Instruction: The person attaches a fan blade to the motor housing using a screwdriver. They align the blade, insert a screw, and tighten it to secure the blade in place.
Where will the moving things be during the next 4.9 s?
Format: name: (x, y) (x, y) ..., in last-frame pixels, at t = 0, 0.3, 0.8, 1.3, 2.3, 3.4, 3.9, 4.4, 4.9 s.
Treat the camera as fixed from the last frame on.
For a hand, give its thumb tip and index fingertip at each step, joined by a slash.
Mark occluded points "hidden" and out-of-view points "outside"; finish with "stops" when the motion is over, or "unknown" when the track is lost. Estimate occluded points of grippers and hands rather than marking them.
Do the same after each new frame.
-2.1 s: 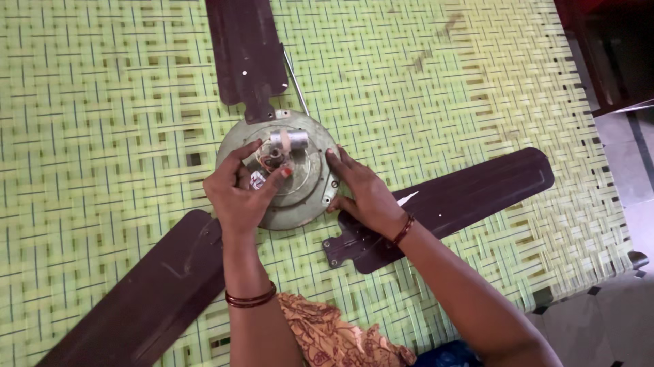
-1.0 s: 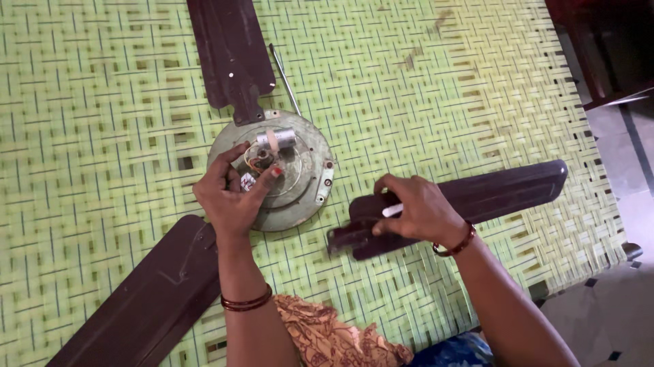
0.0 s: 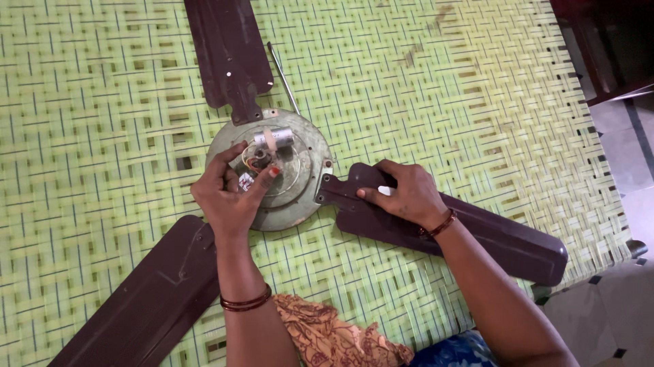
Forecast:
small black-handled screwdriver: hidden hidden (291, 228) (318, 207) hidden hidden hidden hidden hidden
left hand: (273, 167)/(244, 148) (269, 167)/(241, 146) (259, 174)/(290, 154) (289, 156)/(324, 136) (301, 198)/(302, 192) (269, 174)/(262, 160) (268, 169)/(259, 148) (270, 172)/(259, 157) (281, 167)/(268, 151)
right hand: (359, 195)/(377, 173) (358, 193)/(374, 169) (373, 162)/(381, 146) (344, 186)/(339, 174) (351, 191)/(349, 180) (331, 203)/(325, 197) (332, 206)/(322, 199) (328, 212)/(322, 205) (328, 210)/(323, 202)

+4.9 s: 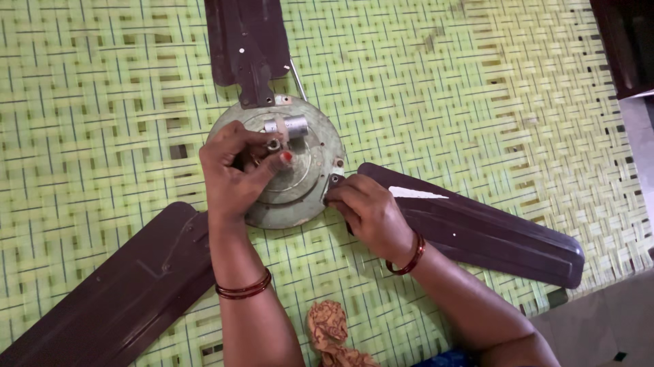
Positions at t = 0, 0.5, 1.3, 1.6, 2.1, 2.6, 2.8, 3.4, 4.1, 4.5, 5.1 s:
dark brown fan blade with white streak: (459, 224) (459, 224) (459, 224) (459, 224) (459, 224) (459, 224) (456, 230) (451, 228) (446, 228) (436, 229) (436, 229)
right hand: (335, 204)/(330, 195) (341, 209)/(336, 199) (334, 210)/(330, 199) (332, 212)/(328, 201) (331, 214)/(330, 203) (362, 185)/(363, 178) (370, 169)/(377, 165) (367, 166)/(371, 161) (365, 166)/(370, 160) (339, 205)/(334, 193) (332, 208)/(328, 199)

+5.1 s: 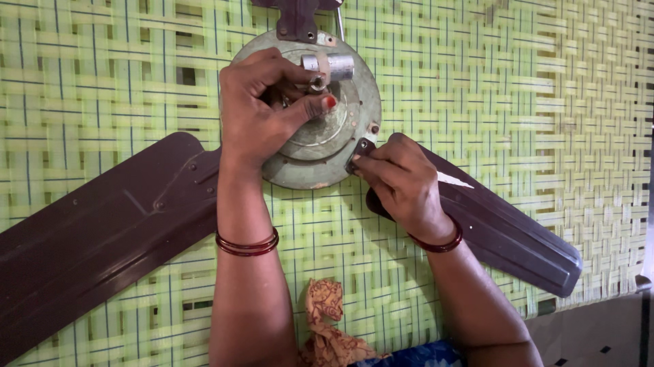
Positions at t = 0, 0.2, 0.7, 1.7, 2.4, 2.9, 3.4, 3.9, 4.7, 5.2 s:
right hand: (358, 169)/(358, 158) (357, 172)/(356, 160) (358, 172)/(356, 160) (354, 172)/(358, 163) (343, 172)/(360, 163) (348, 175)/(357, 162) (357, 171)/(352, 162) (356, 172)/(355, 163) (360, 174)/(352, 161) (367, 174)/(353, 164)

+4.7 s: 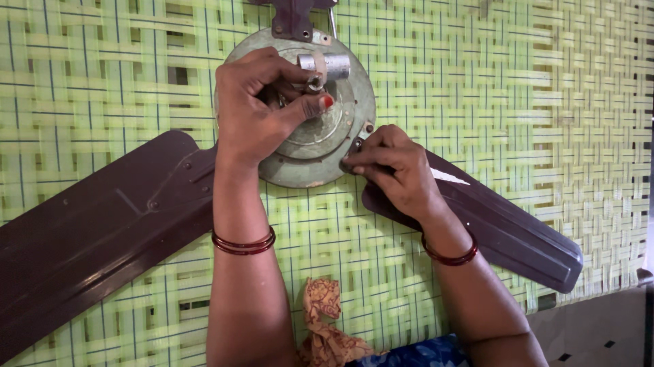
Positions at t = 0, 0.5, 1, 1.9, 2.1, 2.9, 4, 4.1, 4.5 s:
left hand: (329, 101)/(313, 81) (330, 102)/(313, 82) (331, 103)/(312, 83) (332, 103)/(313, 82) (331, 101)/(313, 82) (387, 99)/(423, 104) (333, 84)/(336, 53) (332, 80)/(333, 51) (326, 70)/(327, 48)
right hand: (356, 171)/(348, 158) (363, 171)/(349, 161) (356, 178)/(352, 163) (345, 178)/(360, 161) (349, 173)/(351, 161) (377, 162)/(391, 136) (380, 141)/(388, 114) (381, 144)/(395, 108) (380, 135)/(389, 90)

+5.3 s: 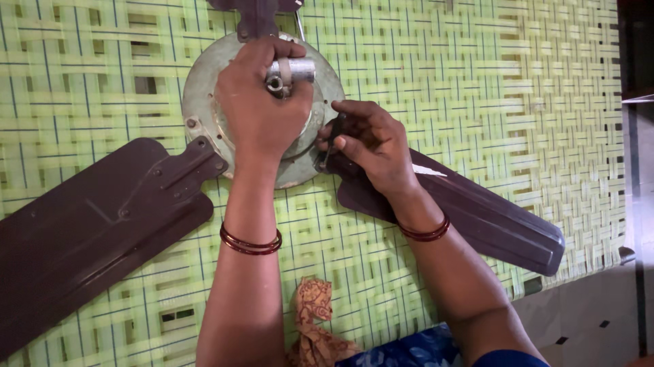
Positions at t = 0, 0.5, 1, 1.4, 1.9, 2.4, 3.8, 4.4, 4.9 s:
small black-handled screwdriver: (333, 139) (332, 143) (332, 146) (337, 155) (333, 147) (328, 137) (316, 148) (320, 147) (321, 149)
left hand: (298, 75)/(297, 55) (298, 78)/(295, 55) (298, 77)/(297, 57) (301, 79)/(298, 59) (317, 95)/(299, 89) (336, 145)/(321, 133) (323, 156)/(314, 144) (322, 158)/(328, 137) (330, 158)/(330, 136)
right hand: (338, 139)/(336, 106) (336, 147)/(335, 118) (334, 149)/(327, 133) (327, 162)/(336, 146) (322, 159)/(341, 148) (340, 154)/(339, 137) (360, 114)/(358, 110) stops

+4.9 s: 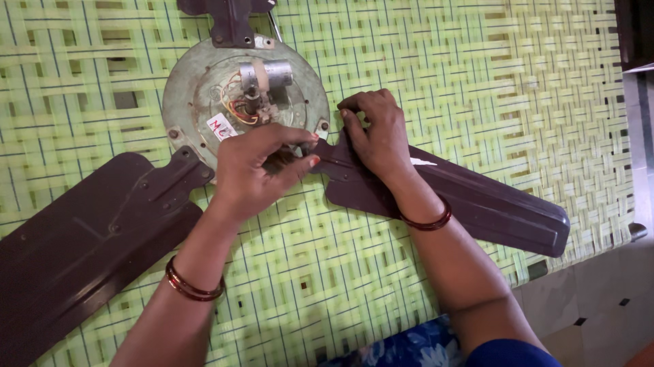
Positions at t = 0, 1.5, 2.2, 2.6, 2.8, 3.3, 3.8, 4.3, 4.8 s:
left hand: (314, 158)/(311, 135) (311, 148)/(321, 118) (312, 158)/(312, 128) (314, 151)/(300, 121) (318, 155)/(305, 122) (319, 157)/(309, 121) (319, 157)/(309, 120) (322, 161)/(319, 124) (318, 158)/(310, 125)

